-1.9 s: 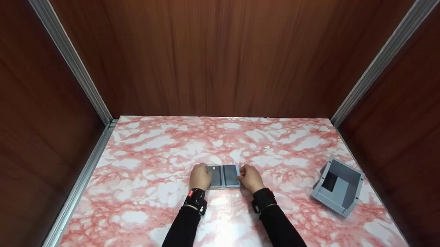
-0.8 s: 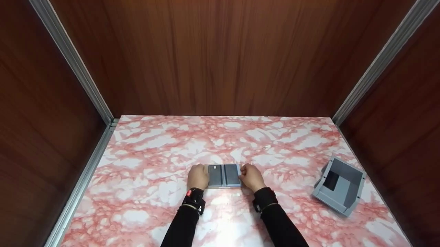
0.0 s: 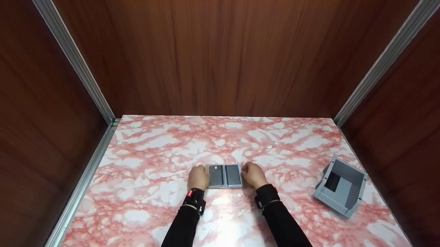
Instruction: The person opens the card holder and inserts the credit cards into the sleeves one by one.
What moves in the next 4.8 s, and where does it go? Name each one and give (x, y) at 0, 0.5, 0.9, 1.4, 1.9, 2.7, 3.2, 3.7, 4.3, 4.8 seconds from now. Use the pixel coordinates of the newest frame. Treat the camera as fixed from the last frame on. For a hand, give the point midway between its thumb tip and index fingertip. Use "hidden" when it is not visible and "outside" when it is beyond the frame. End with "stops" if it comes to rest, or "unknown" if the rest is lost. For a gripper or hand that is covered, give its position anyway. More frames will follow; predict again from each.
right hand: (246, 169) (244, 161) (242, 161) (242, 163) (241, 163) (241, 160) (235, 156) (228, 159) (226, 166) (226, 170)

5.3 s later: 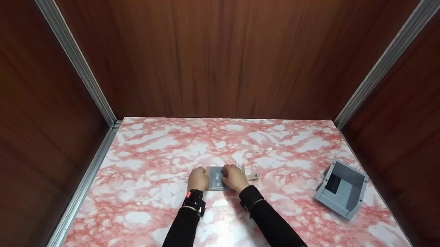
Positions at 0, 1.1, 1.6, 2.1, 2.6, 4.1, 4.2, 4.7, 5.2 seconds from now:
right hand: (226, 173) (225, 173) (225, 173) (226, 174) (239, 169) (305, 159) (310, 159) (330, 164) (339, 170)

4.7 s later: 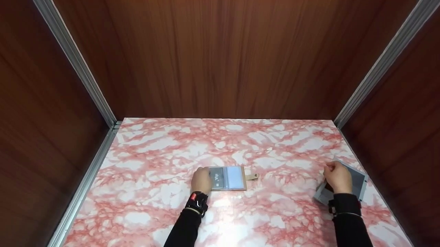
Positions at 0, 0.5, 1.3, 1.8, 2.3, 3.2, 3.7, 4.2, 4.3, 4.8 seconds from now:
right hand: (330, 164) (338, 170) (341, 177) (338, 181) stops

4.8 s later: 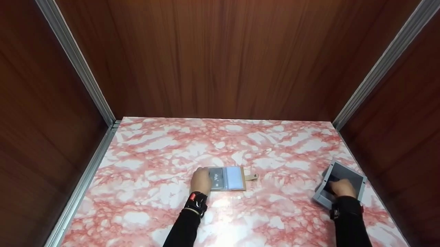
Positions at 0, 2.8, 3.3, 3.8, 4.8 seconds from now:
black credit card: (331, 183) hidden hidden hidden (340, 165)

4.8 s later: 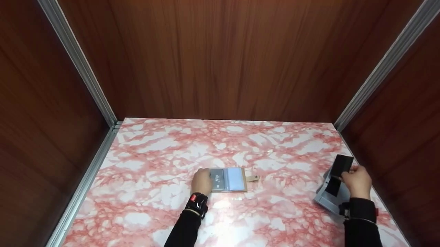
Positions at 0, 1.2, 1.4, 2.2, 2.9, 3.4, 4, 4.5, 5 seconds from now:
black credit card: (342, 166) (284, 162) (276, 163) (251, 169) (238, 174) (232, 177) stops
right hand: (352, 169) (295, 164) (287, 166) (261, 170) (248, 176) (242, 178) stops

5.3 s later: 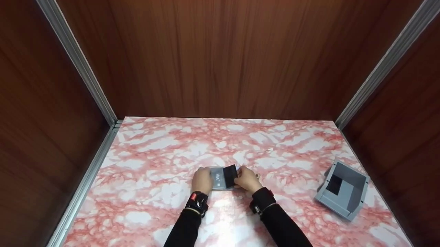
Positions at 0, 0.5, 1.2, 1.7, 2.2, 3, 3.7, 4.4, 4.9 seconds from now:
black credit card: (230, 176) (229, 176) (223, 176) (220, 177) stops
right hand: (241, 176) (239, 176) (234, 177) (232, 177) (229, 176) (229, 176) (229, 176) (243, 169) (260, 164)

